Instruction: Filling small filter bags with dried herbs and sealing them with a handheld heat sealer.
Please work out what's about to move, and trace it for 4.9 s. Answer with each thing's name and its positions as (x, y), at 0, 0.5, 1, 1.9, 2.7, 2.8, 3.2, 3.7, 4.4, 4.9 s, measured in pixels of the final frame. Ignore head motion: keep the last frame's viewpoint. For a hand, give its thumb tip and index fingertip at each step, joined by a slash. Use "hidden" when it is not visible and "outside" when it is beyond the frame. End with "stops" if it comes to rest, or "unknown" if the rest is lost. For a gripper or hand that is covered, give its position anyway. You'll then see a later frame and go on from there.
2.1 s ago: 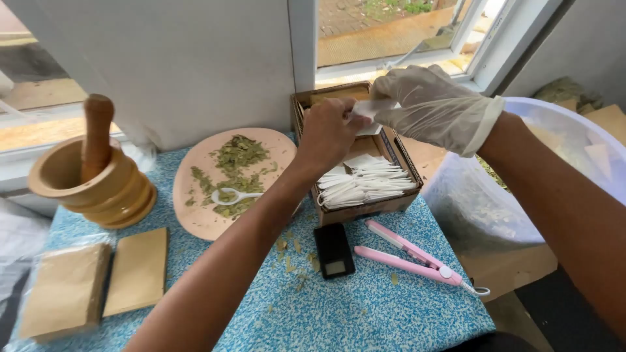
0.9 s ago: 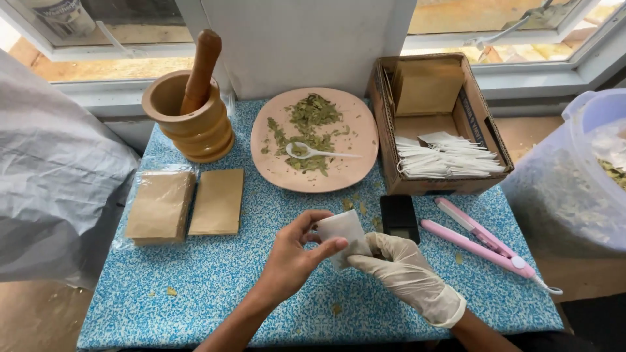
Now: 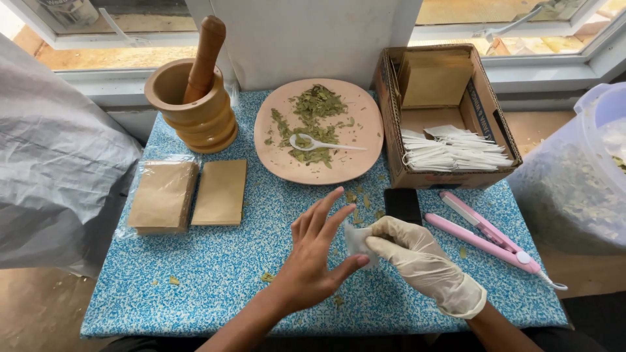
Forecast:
white filter bag: (360, 243) (342, 242) (347, 243) (356, 248) (355, 248) (355, 247) (355, 247) (334, 233) (360, 246) (358, 251)
left hand: (369, 260)/(355, 208) (353, 251)/(349, 246) (351, 249)/(344, 245) (356, 257)/(347, 249) (354, 257)/(348, 251) (355, 258)/(343, 247) (351, 242)/(351, 241) (344, 242)/(341, 230) (355, 249)/(355, 240) (352, 245)/(353, 242)
right hand: (368, 243)/(361, 242) (359, 249)/(358, 233) (364, 246)/(362, 235) (357, 262)/(351, 247) (358, 262)/(353, 252) (358, 256)/(370, 239) (362, 252)/(360, 230) (378, 224)/(387, 249) (366, 248)/(358, 241) (370, 247)/(361, 248)

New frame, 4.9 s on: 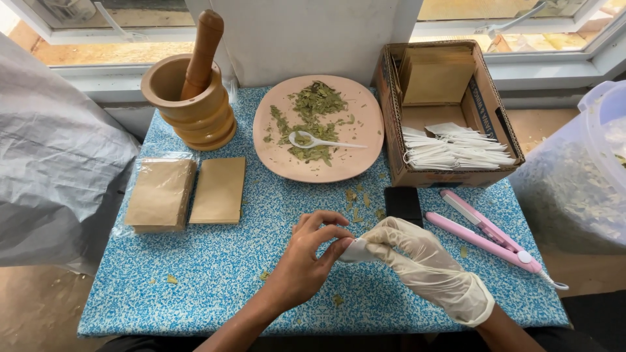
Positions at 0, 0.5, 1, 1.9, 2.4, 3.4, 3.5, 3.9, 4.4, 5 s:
white filter bag: (358, 250) (363, 237) (363, 245) (366, 254) stops
left hand: (352, 245)/(353, 242) (353, 244)/(342, 201) (352, 250)/(352, 242) (359, 259)/(352, 250) (361, 260)/(365, 245) (355, 254)/(353, 253) (356, 256)/(353, 252) (359, 258)/(358, 243) (356, 254)/(356, 244) (358, 258)/(356, 251)
right hand: (371, 247)/(361, 247) (373, 239)/(366, 233) (365, 244)/(359, 239) (365, 247)/(358, 240) (363, 249)/(358, 240) (370, 241)/(363, 234) (369, 242)/(362, 234) (362, 249)/(357, 240) (369, 242)/(364, 232) (365, 246)/(361, 235)

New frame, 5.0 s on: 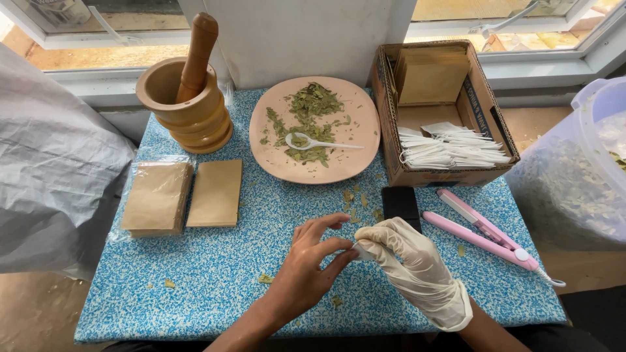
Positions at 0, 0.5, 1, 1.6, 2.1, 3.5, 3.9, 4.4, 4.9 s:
white filter bag: (363, 252) (363, 255) (365, 245) (364, 255) (365, 253) (355, 230) (353, 227) stops
pink handheld heat sealer: (482, 233) (482, 233) (482, 233) (482, 233) (482, 233) (479, 229) (478, 229) (483, 228) (446, 209)
left hand: (356, 258)/(353, 250) (358, 260)/(355, 252) (351, 252)/(350, 249) (357, 255)/(358, 240) (356, 255)/(356, 250) (338, 241)/(338, 232) (336, 237)/(338, 229) stops
right hand: (363, 245)/(358, 235) (363, 247)/(356, 237) (359, 251)/(355, 229) (361, 247)/(357, 238) (365, 242)/(361, 236) (452, 244)/(478, 203) (454, 248)/(478, 205) (457, 249)/(471, 212) (427, 226)/(414, 185)

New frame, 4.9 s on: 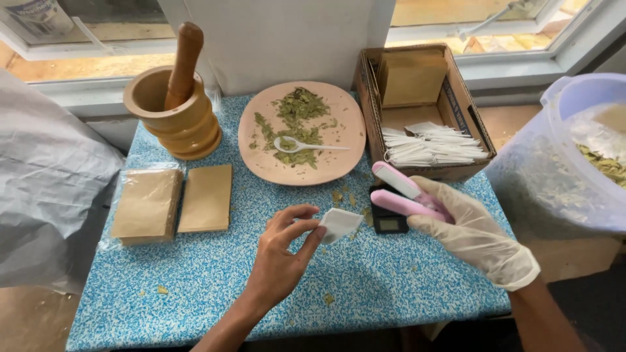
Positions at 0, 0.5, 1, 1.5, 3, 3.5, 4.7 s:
white filter bag: (339, 225) (346, 228) (358, 234) (357, 232) (354, 236) (354, 243) hidden
pink handheld heat sealer: (426, 204) (403, 234) (392, 240) (390, 238) stops
left hand: (324, 236)/(325, 227) (328, 241)/(332, 231) (333, 246)/(339, 234) (334, 245)/(341, 232) (334, 246)/(340, 233) (335, 246)/(339, 232) (339, 252)/(337, 233)
right hand: (411, 221)/(397, 183) (385, 248)/(386, 221) (371, 255)/(374, 221) (370, 250)/(369, 221) (369, 250)/(370, 221) (368, 248)/(368, 225) (368, 250)/(366, 225)

